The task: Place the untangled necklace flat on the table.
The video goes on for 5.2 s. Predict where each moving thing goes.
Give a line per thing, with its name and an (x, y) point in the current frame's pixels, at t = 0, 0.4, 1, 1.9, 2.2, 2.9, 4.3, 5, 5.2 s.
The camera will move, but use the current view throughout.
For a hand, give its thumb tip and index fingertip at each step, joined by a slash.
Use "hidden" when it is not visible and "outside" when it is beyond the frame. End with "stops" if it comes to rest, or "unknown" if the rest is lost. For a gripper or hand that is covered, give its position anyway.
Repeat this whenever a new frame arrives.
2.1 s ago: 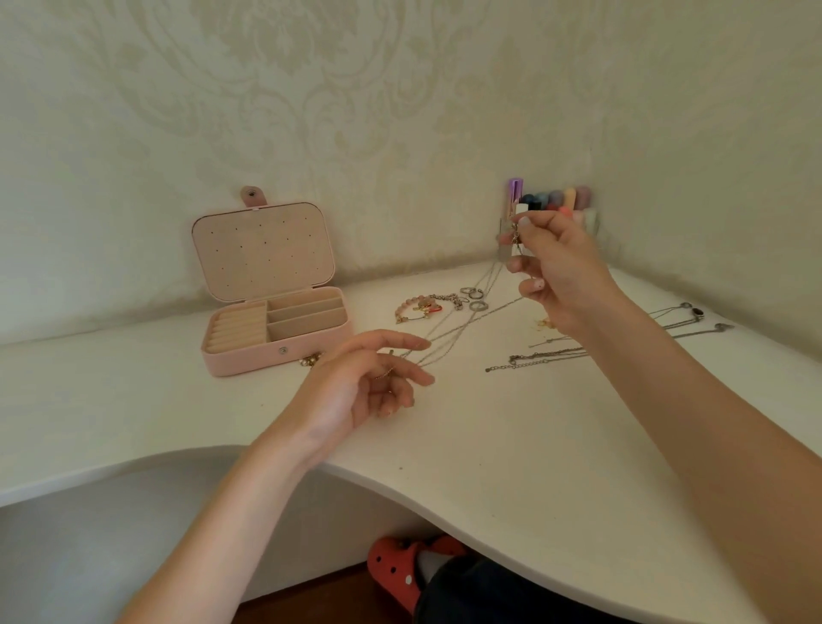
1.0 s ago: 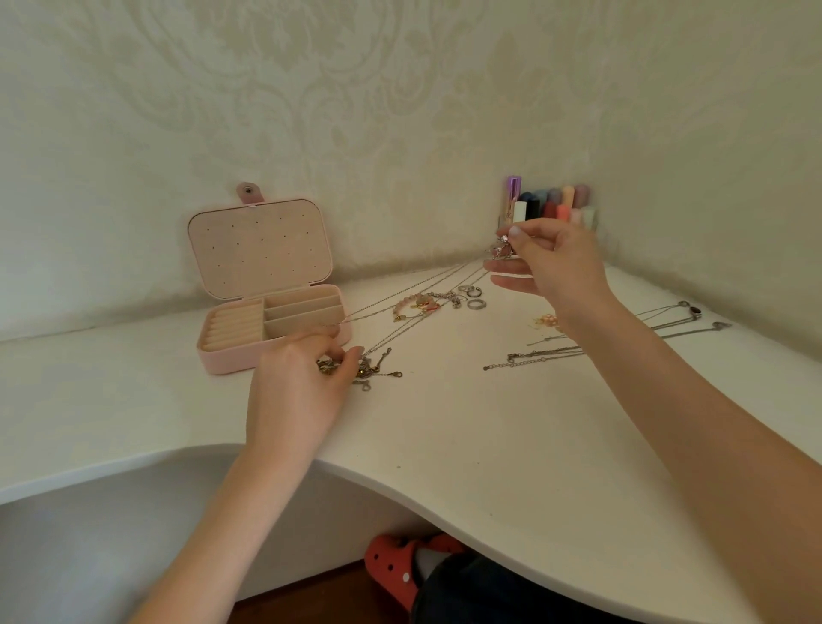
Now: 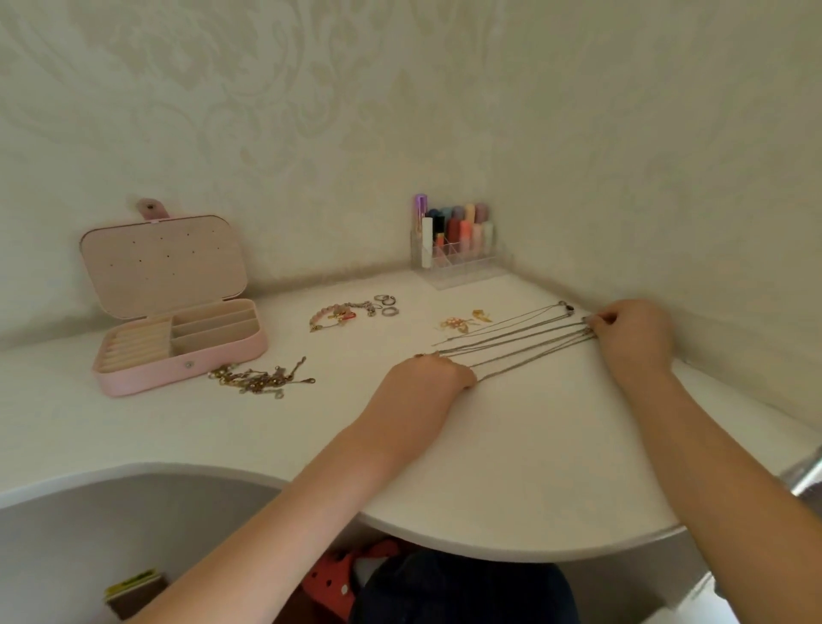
thin gold necklace: hidden hidden hidden hidden hidden (249, 352) (261, 364) (267, 352) (269, 355)
tangled silver chain bunch: (261, 378) (261, 378) (261, 378) (237, 368) (238, 370) (255, 388) (263, 390) stops
left hand: (445, 382)/(471, 380) (445, 382)/(476, 371) (285, 377)/(316, 352) (252, 330)/(249, 346) (267, 342)/(269, 348) (255, 317)/(271, 319) (255, 328)/(270, 315) (261, 337)/(261, 341) (253, 331)/(263, 339)
right hand: (592, 315)/(599, 320) (602, 318)/(608, 324) (414, 311)/(396, 302) (259, 345)/(260, 356) (284, 322)/(275, 330) (251, 334)/(256, 343) (259, 334)/(259, 331) (277, 321)/(270, 328) (270, 310)/(287, 326)

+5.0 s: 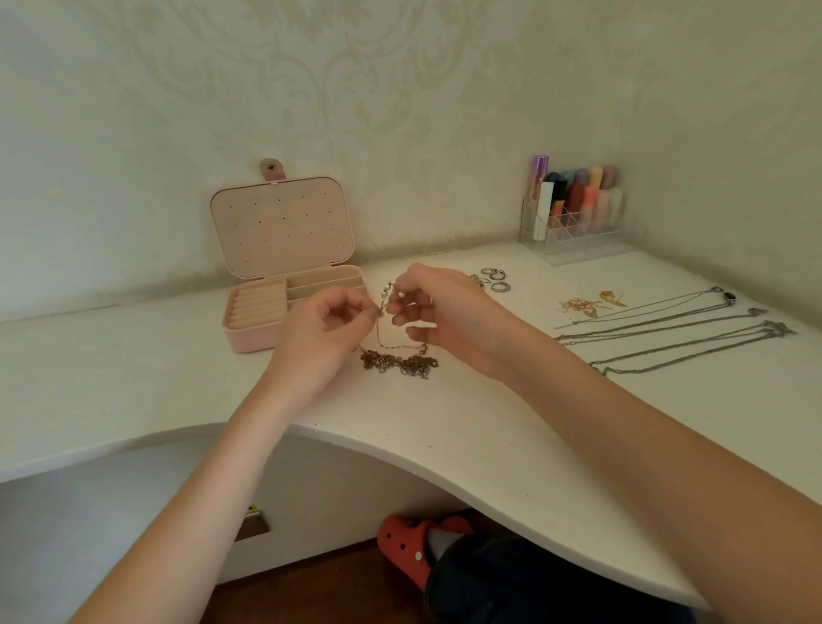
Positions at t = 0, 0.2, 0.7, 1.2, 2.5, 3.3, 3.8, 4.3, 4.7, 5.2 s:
thin gold necklace: (385, 322) (388, 324) (406, 308) (401, 278) (474, 261) (557, 284) (732, 369) (738, 373) (755, 370) (717, 365)
left hand: (378, 305)/(379, 310) (370, 298)/(380, 307) (383, 284)/(390, 281) (400, 315)/(412, 294) (489, 287)/(493, 296) (491, 304)/(508, 316) (635, 416)/(654, 412) (623, 437)/(661, 403) (739, 430)/(722, 381) (729, 415)/(682, 333)
right hand: (397, 289)/(392, 296) (391, 277)/(411, 295) (393, 259)/(390, 286) (412, 233)/(411, 255) (511, 180)/(514, 167) (634, 228)/(639, 215) (787, 329)/(788, 315) outside/(809, 337) outside/(807, 339) (762, 311)/(789, 306)

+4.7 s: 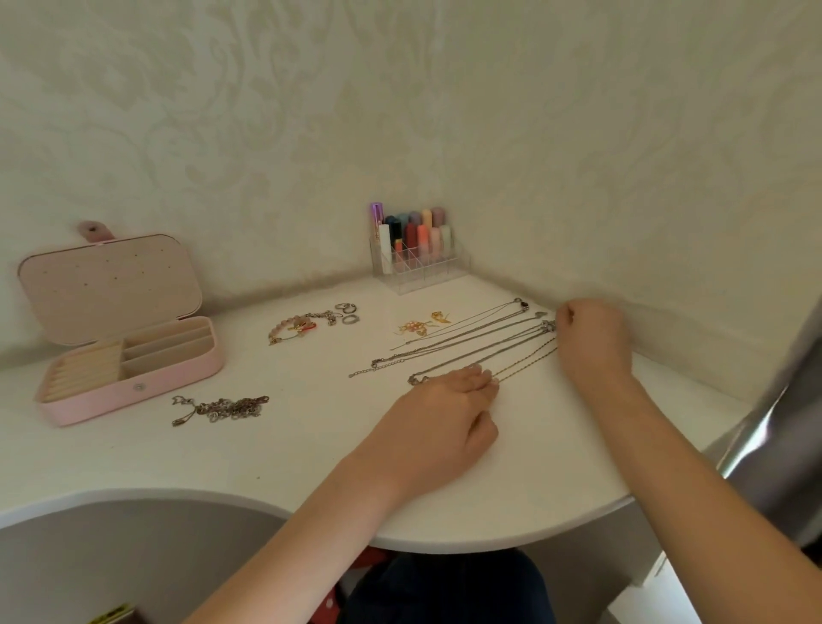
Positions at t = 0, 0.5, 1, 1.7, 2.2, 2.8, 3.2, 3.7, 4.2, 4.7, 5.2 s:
thin gold necklace: (527, 360) (505, 360) stops
thin silver necklace with small pendant: hidden hidden hidden hidden hidden hidden (170, 401) (210, 344) (206, 345) (227, 358) (234, 353)
tangled silver chain bunch: (225, 409) (225, 409) (225, 409) (209, 399) (196, 404) (127, 430) (140, 410) stops
left hand: (491, 409)/(498, 373) (492, 399)/(467, 340) (183, 409)/(186, 374) (175, 343)/(191, 365) (142, 335)/(160, 364) (104, 323)/(167, 344) (131, 334)/(165, 348) (202, 361)/(199, 353) (168, 350)/(191, 357) (230, 350)/(230, 348) (214, 347)/(229, 334)
right hand: (571, 306)/(567, 331) (533, 315)/(557, 307) (238, 396)/(240, 367) (233, 349)/(226, 351) (239, 337)/(229, 346) (167, 405)/(160, 378) (187, 378)/(179, 379) (222, 312)/(218, 324) (231, 312)/(236, 338) (223, 330)/(238, 350) (223, 326)/(240, 342)

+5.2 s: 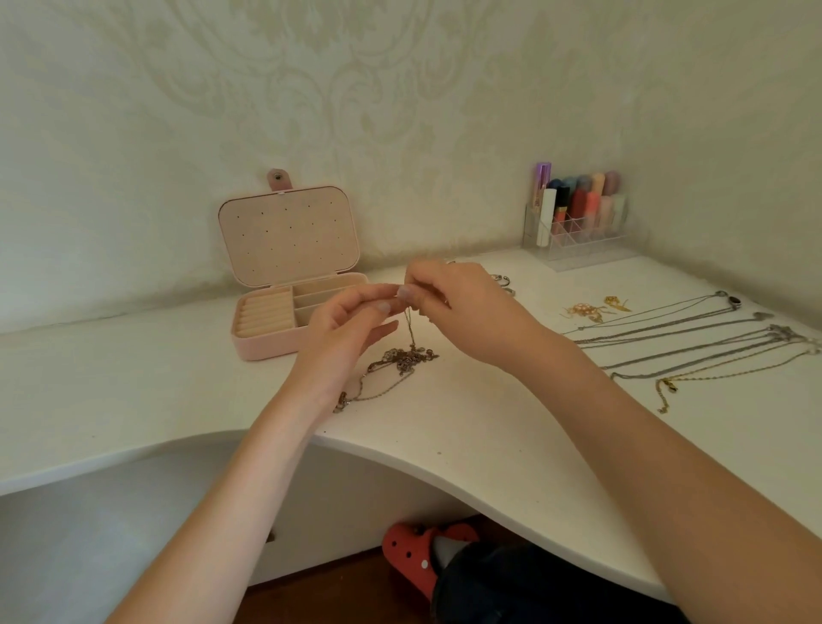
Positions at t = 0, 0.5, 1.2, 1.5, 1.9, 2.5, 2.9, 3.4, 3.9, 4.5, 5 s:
thin silver necklace with small pendant: (407, 315) (394, 290) (419, 284) (422, 288) (445, 305) (493, 252) (513, 225) (673, 359) (787, 409) (781, 400) (744, 399)
left hand: (387, 306)/(403, 294) (389, 305)/(385, 330) (376, 287)/(364, 309) (332, 289)/(315, 311) (363, 313)/(380, 301) (429, 284)/(458, 303) (410, 254)/(426, 275) (564, 345)/(601, 332) (636, 439)/(690, 437) (790, 526)/(769, 413) (778, 446)/(725, 365)
right hand: (402, 286)/(414, 305) (412, 260)/(411, 280) (452, 201)/(436, 223) (473, 197)/(458, 219) (505, 202)/(498, 216) (585, 169)/(584, 186) (618, 186)/(610, 191) (778, 349)/(790, 357) outside outside (779, 363)/(776, 319)

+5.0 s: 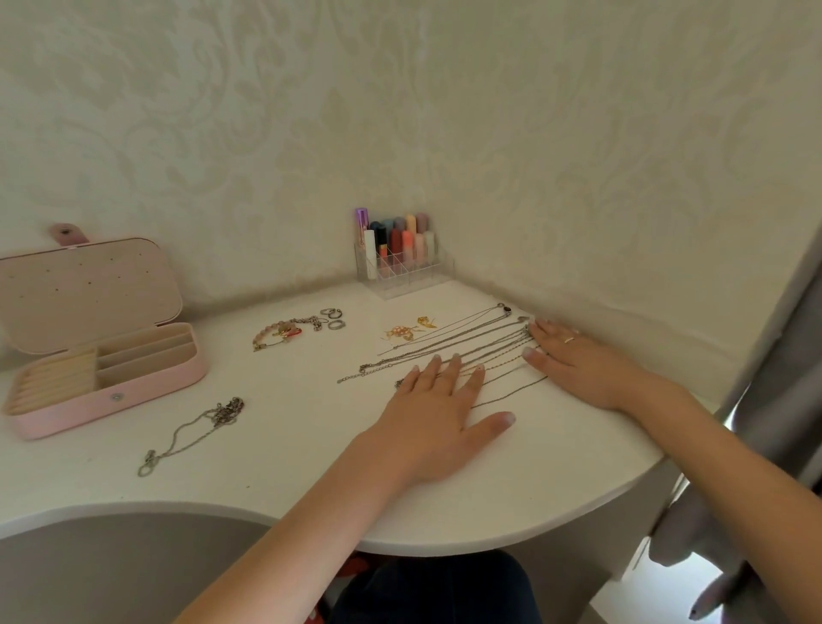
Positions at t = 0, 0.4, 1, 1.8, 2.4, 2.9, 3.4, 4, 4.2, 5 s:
thin silver necklace with small pendant: (510, 383) (503, 378) (520, 367) stops
silver necklace with rectangular pendant: hidden hidden hidden (250, 367) (230, 372) (240, 377) (201, 384) (216, 366) (226, 369) (245, 325)
tangled silver chain bunch: (198, 430) (198, 430) (198, 430) (200, 411) (220, 420) stops
left hand: (507, 414)/(484, 360) (499, 416)/(486, 361) (215, 407)/(212, 380) (216, 359)/(220, 356) (167, 346)/(187, 350) (142, 346)/(175, 344) (164, 351)/(192, 337) (160, 367)/(173, 355) (170, 370)/(190, 356) (178, 323)/(202, 332)
right hand: (523, 353)/(527, 320) (517, 348)/(522, 312) (270, 374)/(263, 361) (233, 343)/(228, 323) (250, 313)/(240, 315) (274, 310)/(263, 314) (170, 392)/(183, 371) (210, 345)/(204, 355) (217, 336)/(214, 346) (296, 277)/(296, 283)

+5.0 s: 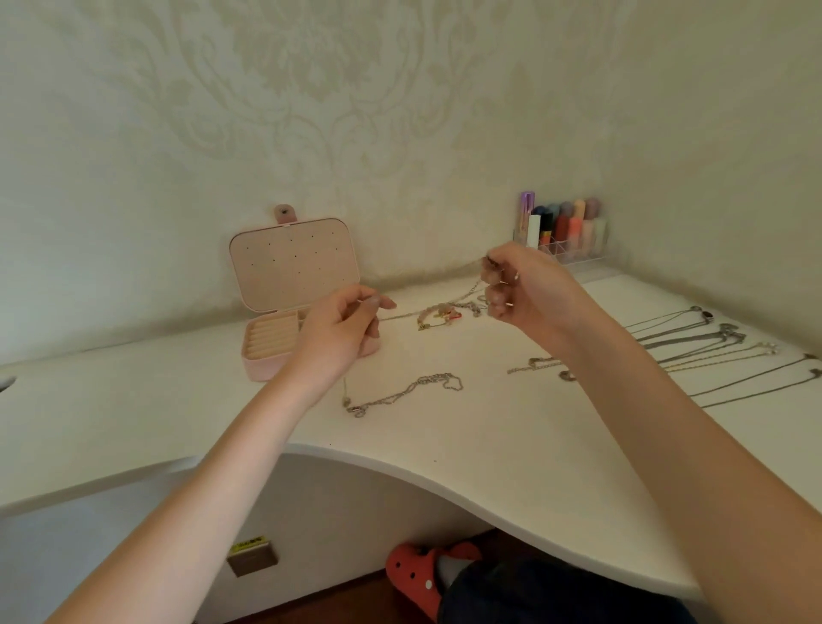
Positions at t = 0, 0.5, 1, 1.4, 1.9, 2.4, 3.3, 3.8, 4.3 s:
silver necklace with rectangular pendant: (430, 304) (429, 281) (447, 298) (482, 306) (773, 426) (745, 421) (758, 427) stops
tangled silver chain bunch: (407, 391) (407, 391) (407, 391) (407, 391) (407, 391) (407, 391) (407, 391) (382, 400) (354, 379)
left hand: (373, 296)/(394, 307) (348, 285)/(371, 300) (372, 325)/(362, 363) (375, 313)/(371, 353) (721, 425)/(681, 451) (676, 431)/(648, 410) (425, 383)/(430, 358) (386, 416)/(372, 398) (347, 358)/(348, 369)
right hand: (484, 260)/(487, 266) (505, 249)/(504, 255) (546, 243)/(545, 244) (594, 266)/(587, 274) outside outside (616, 324)/(596, 309) (388, 389)/(392, 383) (374, 389)/(373, 385)

